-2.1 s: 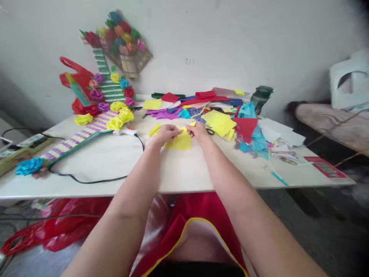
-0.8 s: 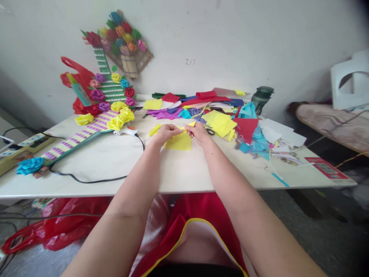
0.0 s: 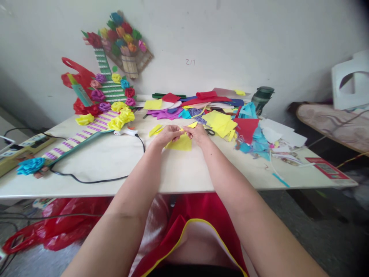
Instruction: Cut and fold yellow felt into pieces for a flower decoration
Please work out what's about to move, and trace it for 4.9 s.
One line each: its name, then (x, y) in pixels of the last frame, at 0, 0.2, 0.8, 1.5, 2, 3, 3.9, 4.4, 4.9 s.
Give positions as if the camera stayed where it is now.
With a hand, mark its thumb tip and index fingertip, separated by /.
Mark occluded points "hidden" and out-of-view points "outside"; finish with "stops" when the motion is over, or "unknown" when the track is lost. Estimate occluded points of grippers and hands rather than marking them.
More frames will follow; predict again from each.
narrow folded yellow felt piece: (184, 130) (184, 130) (182, 127) (183, 126) (190, 126) (165, 126) (167, 128) (170, 127) hidden
yellow felt square: (180, 142) (180, 142) (180, 142) (180, 142) (180, 142) (180, 142) (181, 140) (178, 125) (185, 125)
left hand: (186, 132)/(180, 136) (186, 131)/(180, 134) (181, 126)/(173, 131) (180, 125)/(174, 129) (185, 127)/(182, 131) (158, 125)/(159, 127) (161, 126)/(162, 123) (167, 123)/(168, 121) (175, 121)/(174, 120)
right hand: (180, 125)/(187, 130) (181, 124)/(187, 130) (187, 118)/(191, 127) (190, 121)/(192, 126) (196, 119)/(199, 126) (184, 139)/(182, 138) (181, 144)/(179, 140) (188, 127)/(186, 127) (195, 116)/(195, 118)

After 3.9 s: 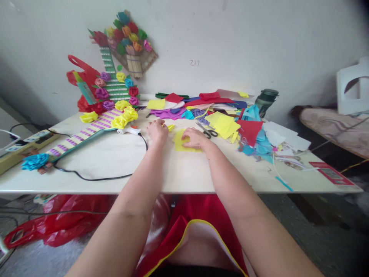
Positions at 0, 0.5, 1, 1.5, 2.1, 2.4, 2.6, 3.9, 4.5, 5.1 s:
yellow felt square: (184, 140) (182, 125) (190, 125) (187, 129) (187, 130) (186, 133) (186, 134) (185, 139) stops
left hand: (163, 126)/(165, 123) (170, 123)/(170, 121) (179, 121)/(178, 120) (180, 125)/(176, 125) (179, 125)/(176, 127) (180, 128)/(176, 130) (180, 128)/(175, 130) (183, 131)/(178, 133) (181, 131)/(181, 132) (178, 129)/(180, 126)
right hand: (183, 145)/(182, 140) (191, 127)/(189, 127) (198, 117)/(198, 119) unknown

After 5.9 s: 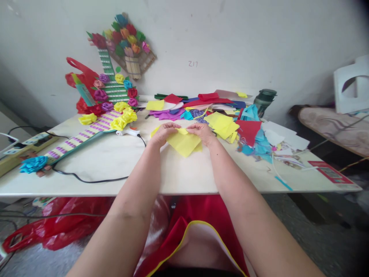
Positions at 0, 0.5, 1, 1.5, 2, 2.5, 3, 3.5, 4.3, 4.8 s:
left hand: (177, 131)/(179, 128) (181, 130)/(180, 129) (182, 132)/(179, 133) (184, 133)/(180, 135) (183, 131)/(175, 135) (183, 131)/(176, 132) (184, 128)/(176, 131) (183, 128)/(177, 133) (177, 125)/(175, 129) (176, 125)/(175, 129)
right hand: (186, 131)/(187, 129) (185, 133)/(185, 128) (186, 128)/(188, 132) (185, 129)/(188, 133) (184, 132)/(189, 134) (190, 122)/(189, 127) (184, 132)/(184, 127) (180, 136)/(181, 133) (185, 127)/(183, 125) (187, 130)/(183, 126)

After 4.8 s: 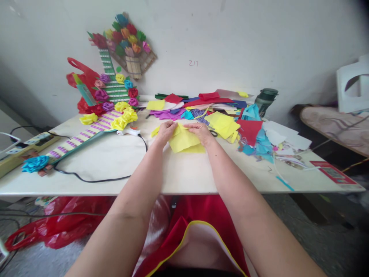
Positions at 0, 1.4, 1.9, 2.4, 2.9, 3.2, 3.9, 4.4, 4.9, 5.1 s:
yellow felt square: (183, 138) (184, 138) (185, 141) (185, 142) (185, 143) (185, 142) (184, 135) (184, 135) (188, 133) (188, 128)
right hand: (187, 130)/(183, 126) (191, 129)/(184, 128) (185, 126)/(184, 128) (184, 129)/(186, 133) (184, 131)/(189, 134) (184, 130)/(188, 134) (189, 123)/(190, 128) (186, 127)/(188, 125) (190, 123)/(191, 122) (186, 126)/(187, 124)

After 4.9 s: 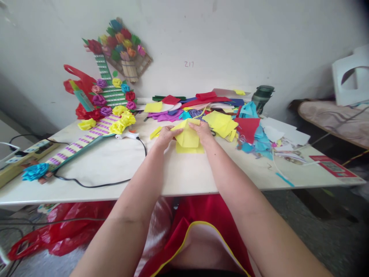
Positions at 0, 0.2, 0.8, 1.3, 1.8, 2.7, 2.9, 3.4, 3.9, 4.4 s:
left hand: (184, 130)/(181, 131) (182, 127)/(179, 129) (182, 126)/(176, 132) (178, 125)/(174, 131) (176, 125)/(174, 131) (176, 124)/(174, 130) (176, 123)/(174, 131) (180, 127)/(176, 131) stops
right hand: (187, 123)/(189, 122) (184, 127)/(185, 124) (181, 135)/(182, 126) (185, 126)/(185, 128) (184, 126)/(183, 127) (186, 131)/(181, 129) (186, 131)/(180, 130) (186, 128)/(181, 128) (183, 128)/(186, 131) (184, 129)/(185, 132)

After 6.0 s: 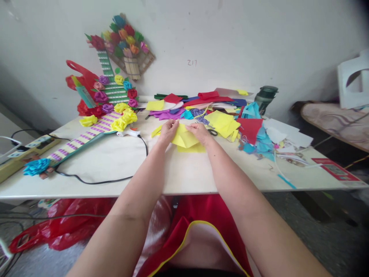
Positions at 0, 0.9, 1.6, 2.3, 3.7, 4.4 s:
yellow felt square: (184, 136) (181, 129) (181, 131) (182, 132) (185, 136) (184, 136)
left hand: (181, 121)/(177, 128) (174, 118)/(172, 124) (174, 120)/(174, 126) (179, 127)/(173, 130) (176, 128)/(177, 128) unknown
right hand: (184, 126)/(188, 132) (188, 119)/(186, 126) (184, 131)/(187, 131) (187, 129)/(190, 129) (193, 122)/(190, 127) (190, 122)/(189, 129)

